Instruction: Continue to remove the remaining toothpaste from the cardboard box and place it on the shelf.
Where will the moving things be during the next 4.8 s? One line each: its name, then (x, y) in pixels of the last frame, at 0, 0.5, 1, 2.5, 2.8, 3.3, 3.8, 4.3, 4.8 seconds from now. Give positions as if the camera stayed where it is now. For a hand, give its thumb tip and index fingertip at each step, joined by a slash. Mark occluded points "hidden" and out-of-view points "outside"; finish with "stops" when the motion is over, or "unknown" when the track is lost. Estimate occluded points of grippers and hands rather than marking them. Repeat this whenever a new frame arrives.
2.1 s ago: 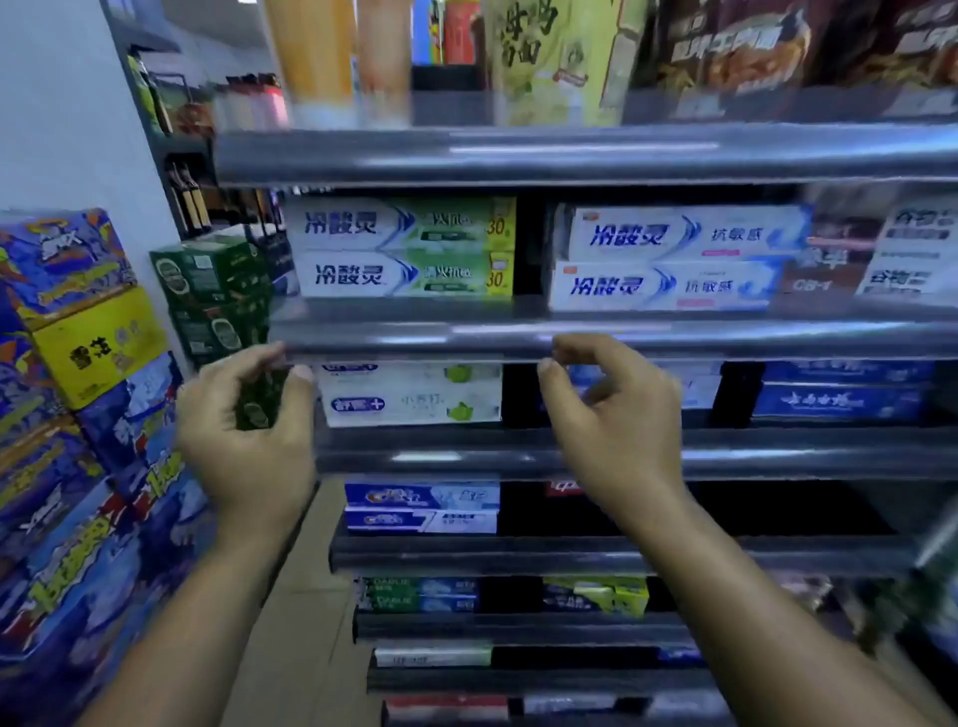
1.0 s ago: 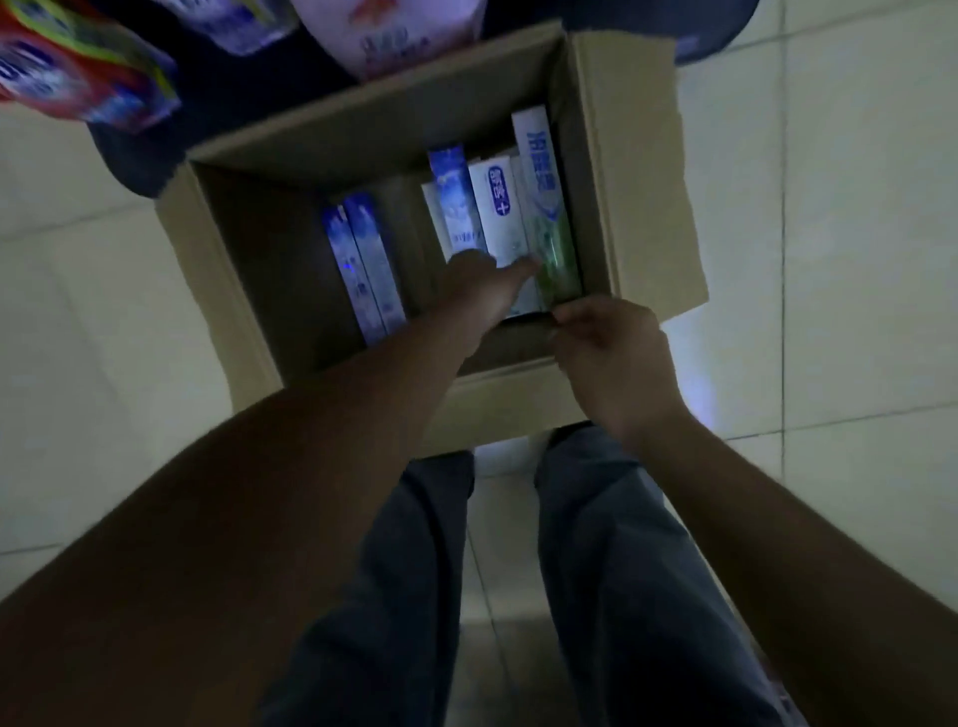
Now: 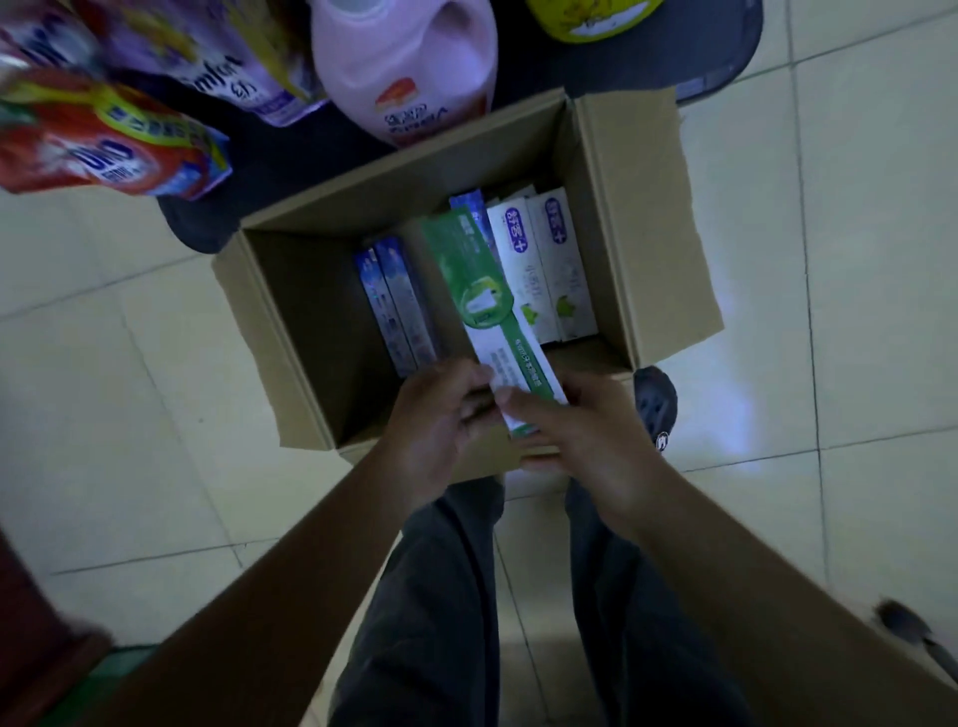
green and white Lengsuanling toothpaste box: (494, 318) (620, 332) (668, 366) hidden hidden hidden hidden hidden hidden
white and purple Saky toothpaste box: (522, 270) (516, 250) (493, 277) hidden hidden hidden hidden hidden hidden
left hand: (490, 379)/(505, 379) (523, 289)/(526, 283) (517, 299)/(501, 286) unknown
right hand: (497, 387)/(498, 391) (621, 394)/(627, 386) (660, 415)/(669, 395) unknown

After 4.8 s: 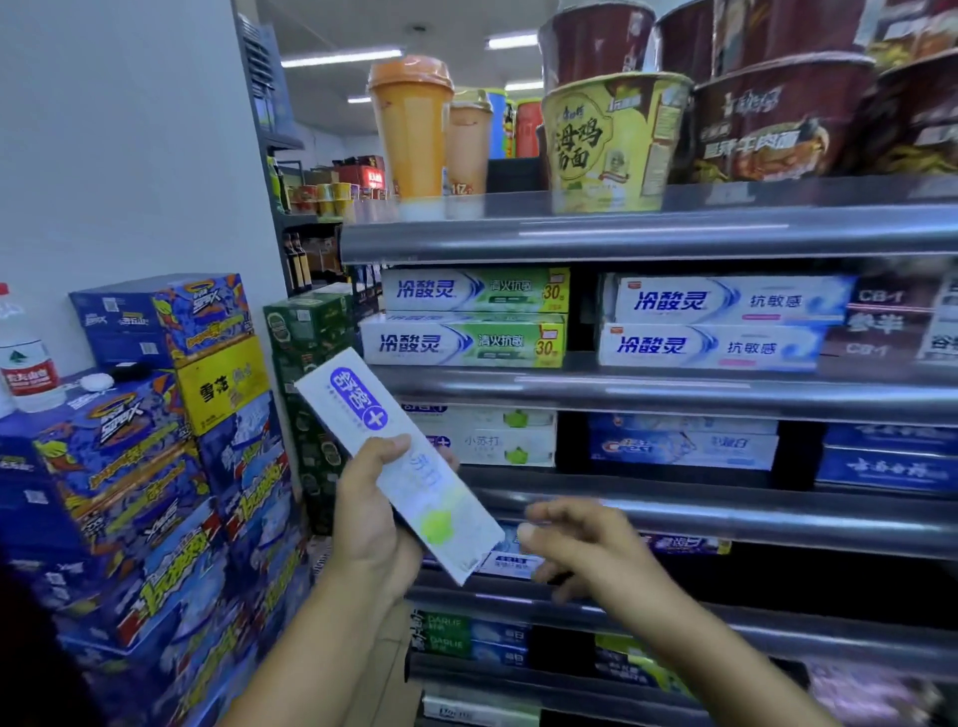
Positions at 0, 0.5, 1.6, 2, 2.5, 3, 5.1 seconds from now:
white and purple Saky toothpaste box: (401, 465) (488, 494) (470, 454) stops
left hand: (418, 444)/(409, 417) (432, 492)/(407, 464) (413, 446)/(405, 456) (433, 538)/(431, 523) outside outside outside
right hand: (517, 530)/(523, 518) (553, 532)/(563, 505) (524, 457)/(540, 452) (583, 523)/(588, 501) outside outside outside

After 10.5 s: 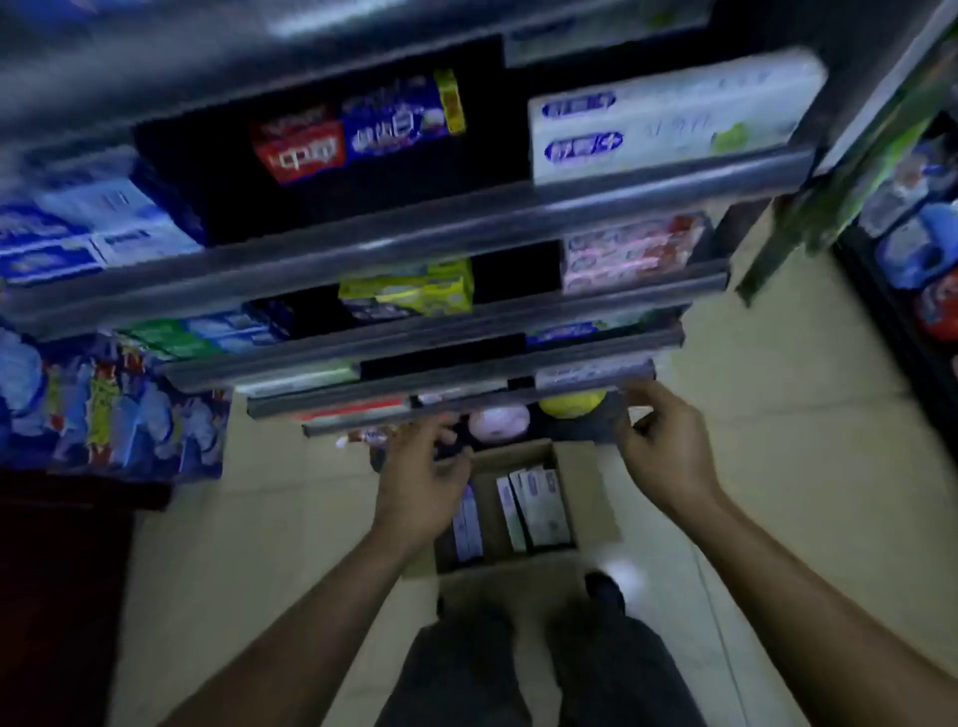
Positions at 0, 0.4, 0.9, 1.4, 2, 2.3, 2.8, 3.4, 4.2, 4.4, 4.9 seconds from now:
blue Crest toothpaste box: (472, 522) (472, 522) (472, 522) (477, 506) (495, 502) (499, 504) (518, 507) (512, 494) (345, 349) (186, 254) outside
blue Crest toothpaste box: (460, 531) (460, 531) (460, 531) (460, 531) (460, 531) (460, 531) (459, 509) (463, 506) (195, 463) (83, 427) outside
left hand: (467, 450)/(459, 426) (472, 552)/(468, 553) (487, 529)/(463, 525) (478, 517)/(477, 520) (499, 519)/(492, 518) (502, 523)/(506, 520) (469, 530)/(454, 526) (470, 524)/(457, 518) (167, 410)/(197, 442) (28, 343)/(108, 306) outside
right hand: (613, 414)/(618, 387) (533, 541)/(534, 532) (526, 537)/(525, 529) (527, 536)/(527, 527) (526, 529)/(528, 520) (506, 532)/(511, 531) (529, 533)/(532, 532) (542, 520)/(537, 512) (499, 371)/(509, 290) (408, 309)/(454, 158) outside

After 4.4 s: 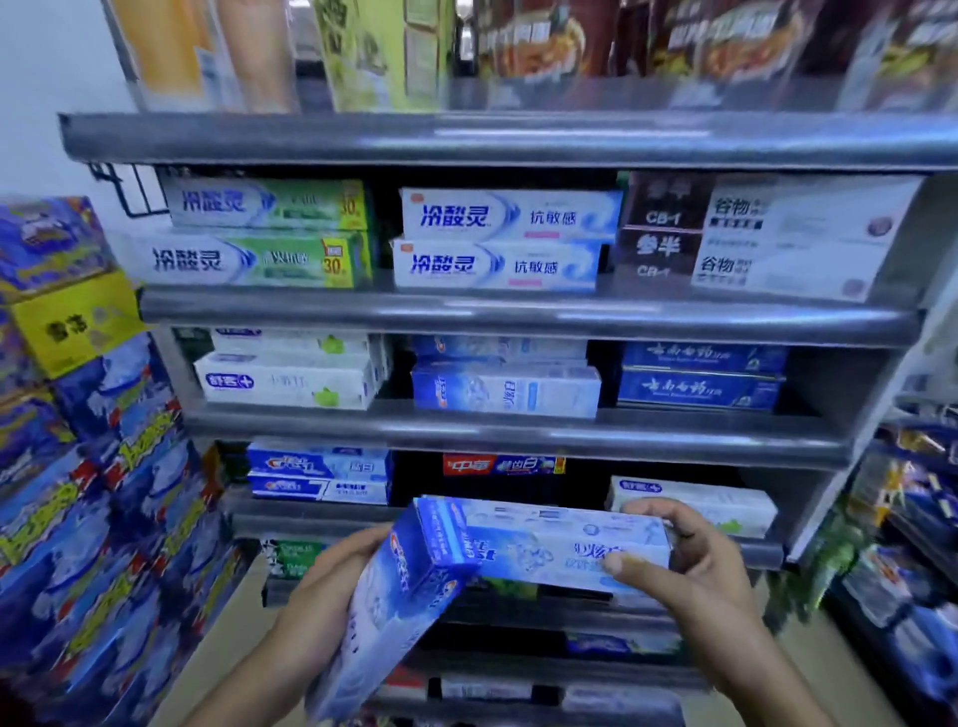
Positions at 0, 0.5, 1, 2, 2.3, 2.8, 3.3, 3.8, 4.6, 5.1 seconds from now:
blue Crest toothpaste box: (546, 546) (525, 382) (520, 356) (503, 352) stops
blue Crest toothpaste box: (392, 607) (397, 435) (429, 418) (490, 434) (516, 404) (511, 384) stops
left hand: (387, 551)/(418, 541) (382, 402)/(416, 413) (401, 379)/(419, 349) (365, 386)/(391, 380) (426, 393)/(427, 385) (427, 369)/(411, 360) (426, 378)/(408, 371) (431, 467)/(427, 436) outside outside
right hand: (599, 587)/(621, 525) (567, 397)/(606, 352) (559, 361)/(588, 357) (558, 494)/(576, 452) (588, 425)/(615, 377) (575, 390)/(602, 357) (571, 391)/(584, 368) (600, 448)/(605, 433) outside outside

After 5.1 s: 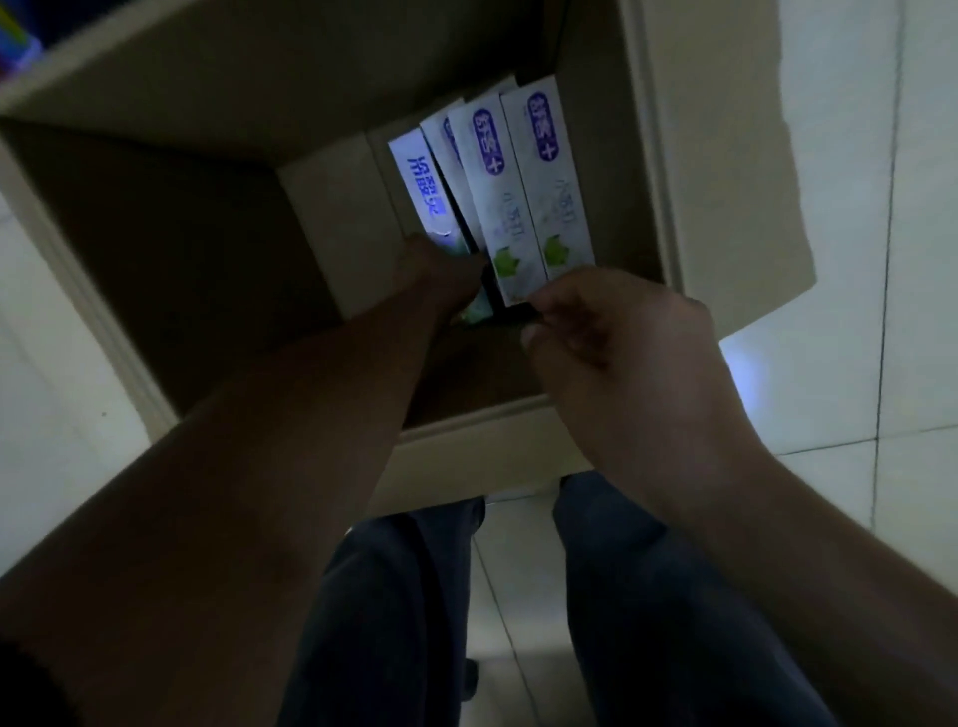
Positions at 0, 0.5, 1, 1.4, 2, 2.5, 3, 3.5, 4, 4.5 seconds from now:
green and white Lengsuanling toothpaste box: (439, 222) (330, 226) (628, 291) (695, 282) (926, 250) hidden hidden hidden hidden hidden
left hand: (478, 255)/(452, 255) (380, 287)/(372, 289) (439, 254)/(462, 289) unknown
right hand: (542, 330)/(528, 306) (405, 386)/(473, 243) (605, 372)/(620, 311) unknown

